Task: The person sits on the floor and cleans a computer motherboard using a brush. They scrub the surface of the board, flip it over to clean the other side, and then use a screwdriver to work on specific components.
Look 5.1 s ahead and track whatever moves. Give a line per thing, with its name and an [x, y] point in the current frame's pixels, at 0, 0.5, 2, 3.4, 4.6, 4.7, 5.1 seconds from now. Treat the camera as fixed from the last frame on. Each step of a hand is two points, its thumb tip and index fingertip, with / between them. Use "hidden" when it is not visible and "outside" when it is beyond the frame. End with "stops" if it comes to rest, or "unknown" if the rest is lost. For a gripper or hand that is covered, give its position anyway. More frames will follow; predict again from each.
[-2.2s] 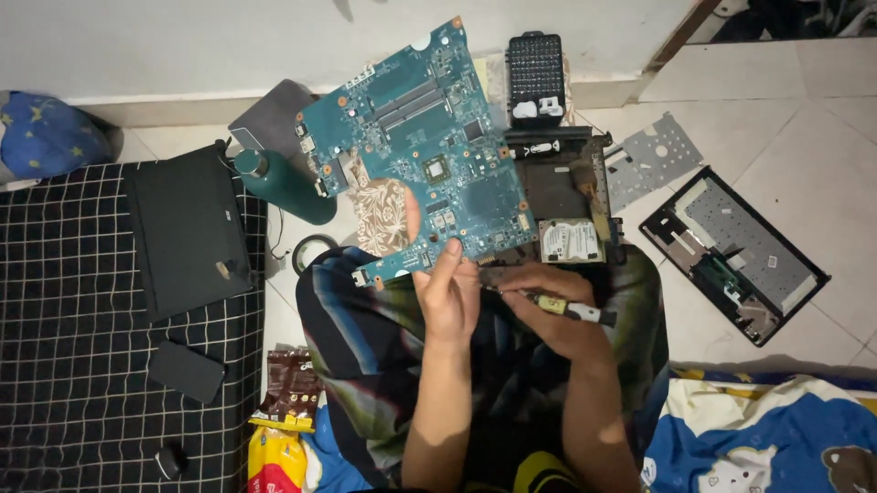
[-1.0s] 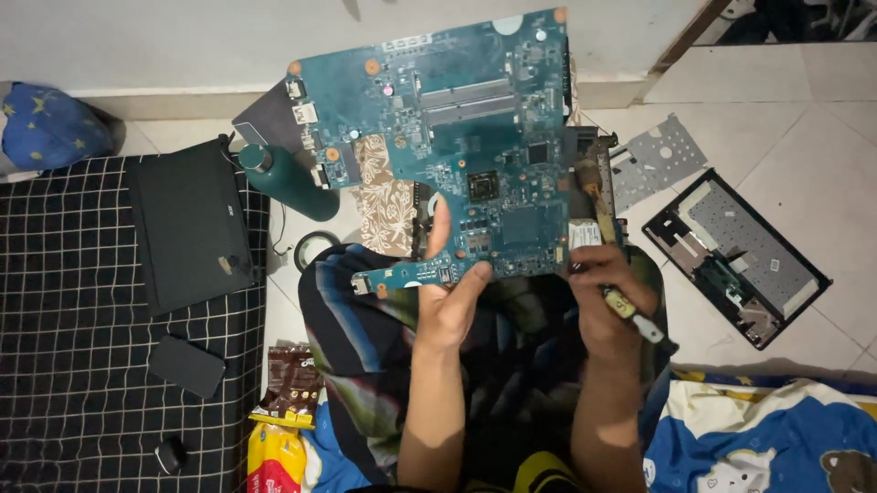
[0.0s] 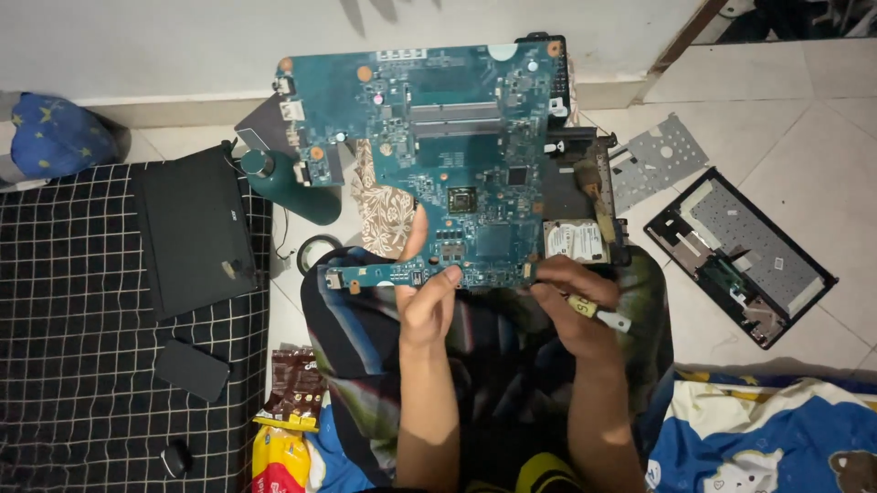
blue-green laptop motherboard: [438, 167] [438, 169] [551, 211] [571, 205] [572, 197] [582, 195] [583, 193]
screwdriver with yellow label: [585, 307] [580, 309] [640, 296] [650, 307] [646, 303] [652, 302] [655, 297]
left hand: [456, 276]/[420, 216] [454, 277]/[416, 218] [470, 284]/[469, 273] [427, 229]/[427, 223] [433, 226]/[442, 236] [396, 223]/[407, 233] [402, 227]/[387, 219]
right hand: [532, 282]/[531, 272] [529, 283]/[531, 274] [610, 267]/[621, 241] [620, 274]/[636, 245] [620, 263]/[613, 261] [628, 263]/[611, 266] [631, 273]/[636, 261]

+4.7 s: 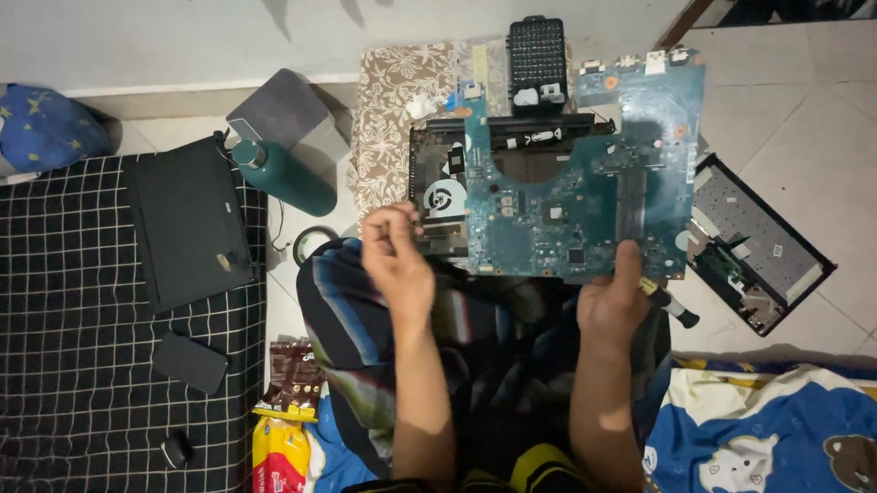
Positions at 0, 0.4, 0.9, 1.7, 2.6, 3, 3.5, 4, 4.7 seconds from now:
blue-green laptop motherboard: [582, 182] [583, 181] [627, 169] [479, 203] [482, 195] [468, 185] [487, 183] [495, 188] [483, 189]
screwdriver with yellow label: [652, 290] [656, 285] [682, 280] [546, 297] [537, 299] [581, 290] [576, 275] [575, 276] [610, 275]
left hand: [392, 213]/[404, 223] [399, 217]/[384, 209] [434, 220]/[441, 224] [444, 276]/[478, 230] [454, 276]/[451, 221] [452, 271]/[435, 232] [463, 255]/[445, 220] [468, 254]/[455, 224] [470, 244]/[466, 227]
right hand: [629, 252]/[612, 255] [631, 261]/[637, 250] [668, 235]/[668, 222] [516, 300]/[506, 265] [508, 285]/[496, 277] [546, 262]/[546, 256] [545, 260]/[554, 245] [537, 246]/[545, 271] [580, 245]/[594, 230]

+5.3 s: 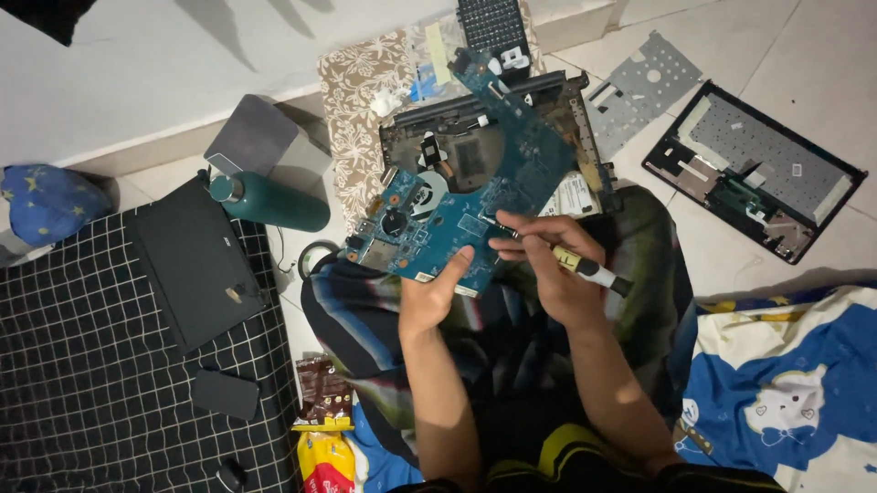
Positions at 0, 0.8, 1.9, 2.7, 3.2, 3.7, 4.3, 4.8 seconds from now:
blue-green laptop motherboard: [477, 194] [455, 201] [418, 192] stops
screwdriver with yellow label: [566, 257] [530, 240] [495, 224] [494, 226] [495, 227] [498, 227] [495, 232] [502, 221]
left hand: [471, 252]/[463, 231] [451, 245]/[450, 224] [414, 237]/[410, 219] [411, 241]/[416, 232] [412, 238]/[418, 229] [415, 232]/[427, 250] [411, 242]/[426, 258] [416, 235]/[425, 258]
right hand: [527, 233]/[516, 232] [485, 234]/[502, 228] [520, 239]/[517, 234] [511, 238]/[523, 216] [516, 238]/[516, 227] [511, 242]/[527, 228] [503, 245]/[527, 222] [519, 229]/[528, 209]

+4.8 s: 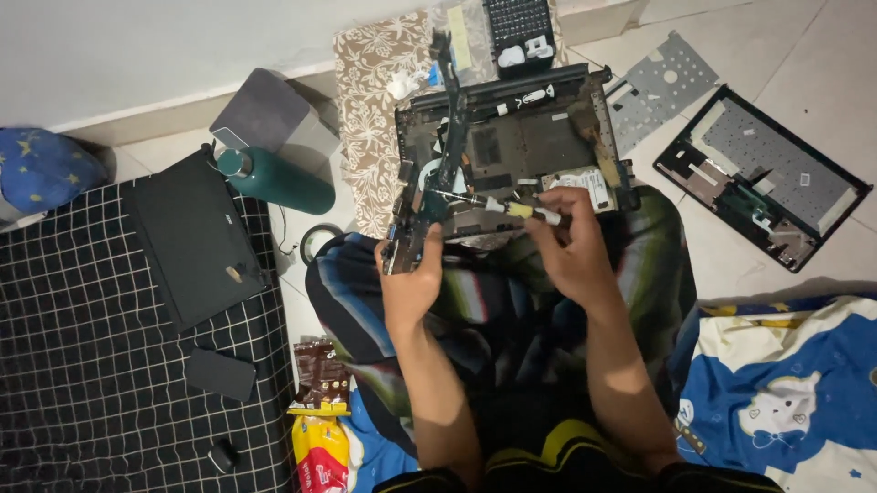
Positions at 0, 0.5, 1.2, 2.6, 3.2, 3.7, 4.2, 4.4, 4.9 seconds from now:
right hand: [535, 218]/[546, 199] [528, 227]/[539, 213] [531, 227]/[544, 214] [528, 231]/[548, 213] [526, 222]/[529, 209] [542, 222]/[535, 219] [525, 232]/[539, 208] [536, 234]/[536, 226] [524, 234]/[545, 207]

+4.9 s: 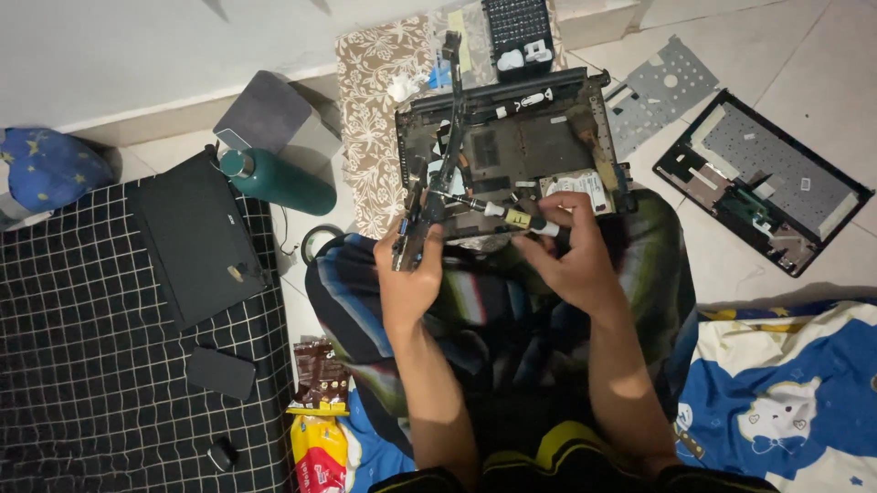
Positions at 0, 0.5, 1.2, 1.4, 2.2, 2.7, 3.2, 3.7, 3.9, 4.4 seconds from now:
left hand: [434, 218]/[440, 238] [439, 217]/[445, 242] [439, 227]/[441, 250] [438, 220]/[442, 247] [434, 227]/[442, 253] [436, 229]/[438, 252] [434, 231]/[440, 249] [434, 231]/[439, 251] [434, 231]/[436, 257] [438, 231]/[438, 258]
right hand: [521, 236]/[542, 209] [528, 231]/[543, 210] [540, 224]/[540, 214] [530, 229]/[545, 215] [532, 229]/[547, 219] [538, 227]/[545, 221] [540, 227]/[542, 228] [524, 237]/[546, 211] [531, 230]/[543, 217] [536, 226]/[534, 217]

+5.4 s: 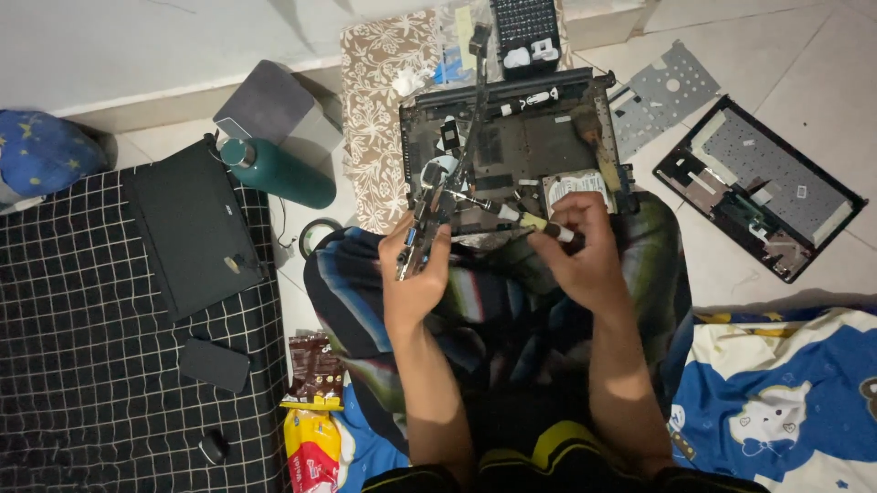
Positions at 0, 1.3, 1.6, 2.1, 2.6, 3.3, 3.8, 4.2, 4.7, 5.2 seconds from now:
right hand: [535, 230]/[558, 210] [548, 223]/[543, 232] [539, 232]/[542, 227] [545, 226]/[542, 233] [541, 224]/[557, 212] [547, 225]/[551, 227] [538, 229]/[552, 214] [532, 236]/[558, 213] [534, 230]/[552, 205] [535, 233]/[548, 215]

